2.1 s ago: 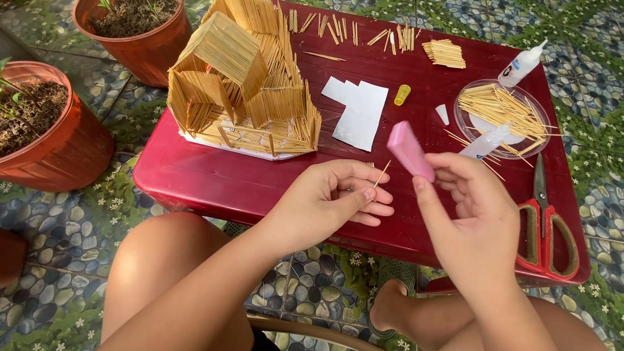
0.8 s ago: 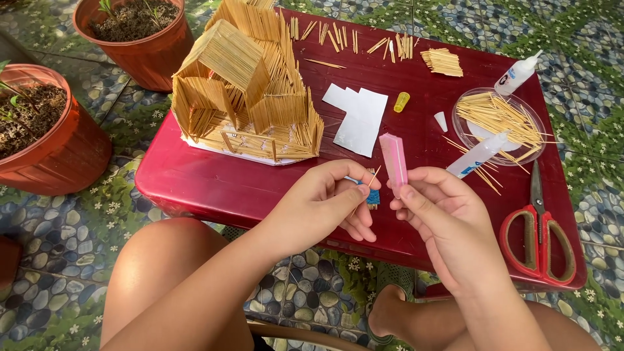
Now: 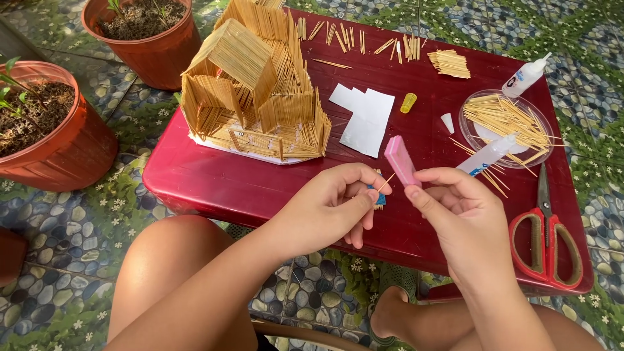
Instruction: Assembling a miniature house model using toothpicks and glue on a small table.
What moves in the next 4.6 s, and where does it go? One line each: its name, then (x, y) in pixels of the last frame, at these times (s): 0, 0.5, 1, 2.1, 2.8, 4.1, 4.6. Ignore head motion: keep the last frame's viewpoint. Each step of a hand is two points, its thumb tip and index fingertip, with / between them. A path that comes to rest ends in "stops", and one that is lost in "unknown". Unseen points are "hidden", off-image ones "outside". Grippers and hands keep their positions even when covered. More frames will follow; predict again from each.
pink sanding block: (402, 163) (402, 164) (400, 166) (386, 173) (410, 162) (401, 167) (397, 168)
left hand: (372, 194)/(389, 195) (377, 191)/(391, 192) (378, 194)/(394, 196) (380, 197)/(388, 199) (387, 202)/(389, 202) stops
right hand: (410, 192)/(415, 176) (414, 193)/(417, 177) (413, 193)/(410, 182) (404, 194)/(406, 178) (423, 186)/(430, 167) (414, 190)/(414, 180) (411, 191)/(411, 181)

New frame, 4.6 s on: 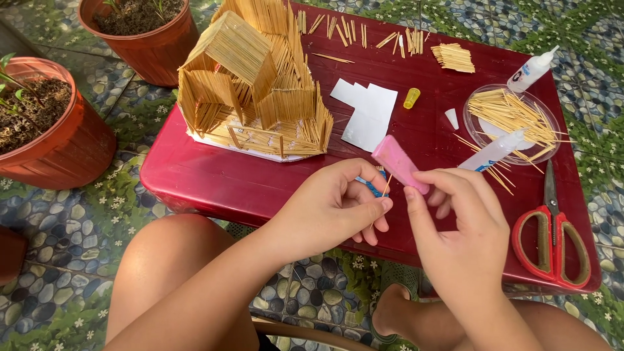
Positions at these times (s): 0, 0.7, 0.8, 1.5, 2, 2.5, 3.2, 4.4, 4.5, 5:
pink sanding block: (400, 164) (409, 161) (387, 173) (403, 164) (414, 155) (424, 151) (396, 172) (408, 151) (408, 149) (396, 159)
wooden toothpick: (383, 196) (385, 194) (386, 196) (387, 200) (381, 197) (375, 183) (378, 202) (381, 190) stops
left hand: (390, 203)/(387, 196) (392, 203)/(389, 198) (396, 203)/(394, 196) (395, 201)/(397, 200) (389, 198)/(384, 192) (380, 175)/(401, 184) (390, 198)/(406, 194) (384, 188)/(400, 194) stops
right hand: (414, 187)/(414, 177) (422, 186)/(429, 170) (409, 193)/(412, 179) (417, 188)/(421, 174) (427, 179)/(428, 166) (438, 178)/(442, 163) (424, 191)/(427, 183) (428, 174)/(423, 166) (426, 175)/(426, 165) (420, 179)/(418, 166)

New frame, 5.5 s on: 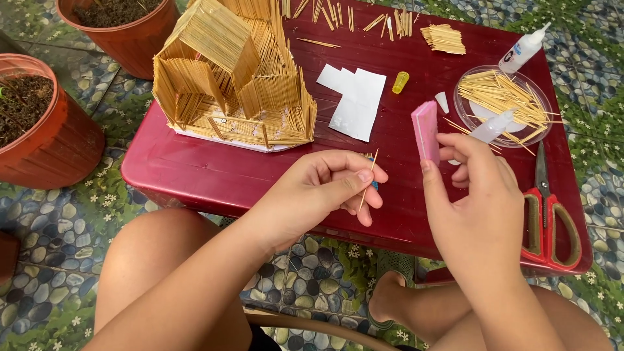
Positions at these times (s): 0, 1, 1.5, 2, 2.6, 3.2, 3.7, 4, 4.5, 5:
pink sanding block: (426, 135) (406, 189) stops
wooden toothpick: (369, 179) (365, 186) (365, 173) (336, 172) stops
left hand: (372, 175)/(386, 181) (369, 184)/(377, 187) (340, 159)/(348, 175) (308, 173)/(310, 184) (312, 175)/(310, 185) (313, 175)/(310, 184) (311, 175)/(311, 184) (311, 178)/(319, 179) (314, 179)/(330, 179) (313, 181)/(330, 180)
right hand: (428, 169)/(434, 144) (357, 226)/(373, 151) (359, 210)/(367, 139) (341, 203)/(332, 154) (339, 202)/(333, 156) (338, 204)/(333, 156) (339, 203)/(333, 155) (339, 201)/(335, 164) stops

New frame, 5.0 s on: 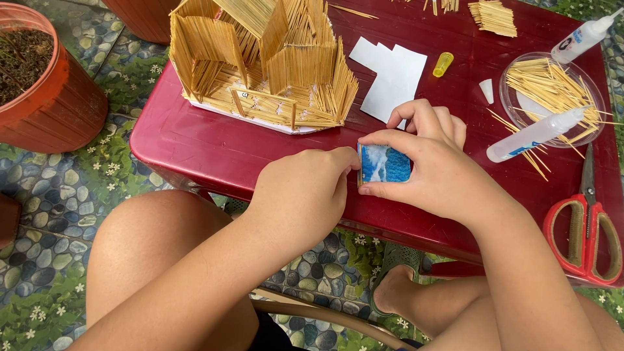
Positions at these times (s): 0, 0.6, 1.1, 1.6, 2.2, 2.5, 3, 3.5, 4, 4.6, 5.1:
left hand: (340, 170)/(356, 170) (340, 170)/(356, 168) (340, 167)/(353, 163) (342, 170)/(354, 166) (341, 168)/(353, 163) (341, 167)/(349, 162) (340, 162)/(342, 168) (369, 177)/(360, 142) (366, 177)/(361, 143) (364, 173)/(366, 146) (363, 173)/(365, 148)
right hand: (363, 193)/(361, 154) (362, 192)/(361, 152) (361, 191)/(359, 153) (360, 191)/(357, 153) (360, 190)/(358, 152) (360, 190)/(359, 150) (406, 158)/(395, 151) (382, 193)/(386, 137) (383, 192)/(382, 137) stops

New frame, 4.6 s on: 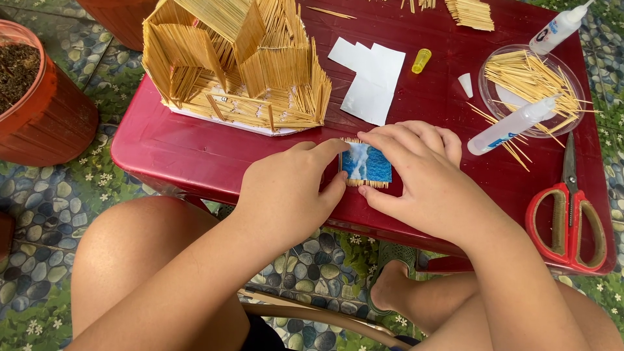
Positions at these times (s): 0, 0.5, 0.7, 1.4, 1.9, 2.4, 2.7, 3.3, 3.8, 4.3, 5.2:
wooden toothpick: hidden hidden hidden hidden hidden hidden hidden hidden (546, 122) (611, 103) (407, 156)
left hand: (342, 171)/(345, 145) (342, 172)/(344, 147) (342, 172)/(344, 148) (355, 177)/(350, 164) (407, 269)/(411, 277) (396, 304)/(400, 309) (418, 311)/(414, 310) (417, 275)/(431, 283) (423, 257)/(427, 265) (438, 233)/(445, 235) (410, 153)/(429, 162)
right hand: (363, 190)/(359, 138) (362, 189)/(359, 138) (362, 188)/(359, 138) (383, 195)/(392, 176) (563, 158)/(543, 161) (542, 152)/(528, 164) (546, 152)/(525, 157) (549, 149)/(539, 153) (554, 149)/(533, 158) (602, 120)/(598, 96) (502, 151)/(480, 148)

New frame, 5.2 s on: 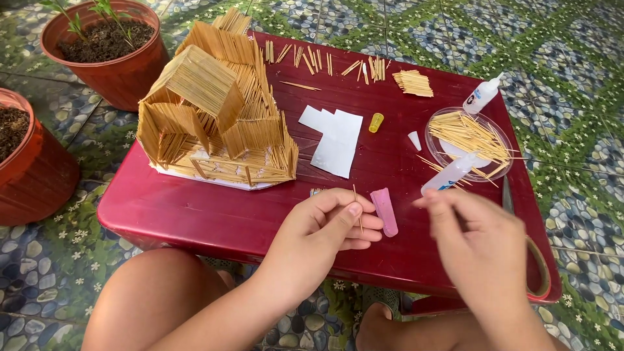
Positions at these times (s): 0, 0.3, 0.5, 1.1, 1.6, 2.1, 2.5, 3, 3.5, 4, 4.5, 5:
pink sanding block: (384, 212) (384, 212) (384, 210) (375, 198) (401, 178) (397, 186) (398, 182) (388, 188) (383, 196) (404, 183) (392, 198) (384, 205)
wooden toothpick: (358, 208) (359, 209) (360, 211) (366, 226) (371, 222) (380, 230) (373, 226) (375, 228) (372, 231) (361, 209) (364, 212) (358, 209)
left hand: (359, 206)/(376, 212) (359, 205)/(382, 195) (360, 207)/(382, 197) (369, 219)/(380, 204) (372, 221)/(386, 216) (379, 233)/(396, 223) (377, 228)/(387, 216) (381, 230)/(391, 221) (380, 229)/(388, 220) (362, 211)/(345, 214) (366, 219)/(342, 220) (362, 212)/(337, 217)
right hand: (432, 201)/(417, 198) (460, 183)/(447, 205) (397, 216)/(390, 194) (399, 208)/(390, 196) (414, 203)/(404, 195) (418, 201)/(411, 199) (413, 204)/(408, 202) (410, 206)/(402, 204) (408, 212)/(401, 209) (406, 214)/(424, 190) (394, 217)/(404, 198) (396, 219)/(400, 202)

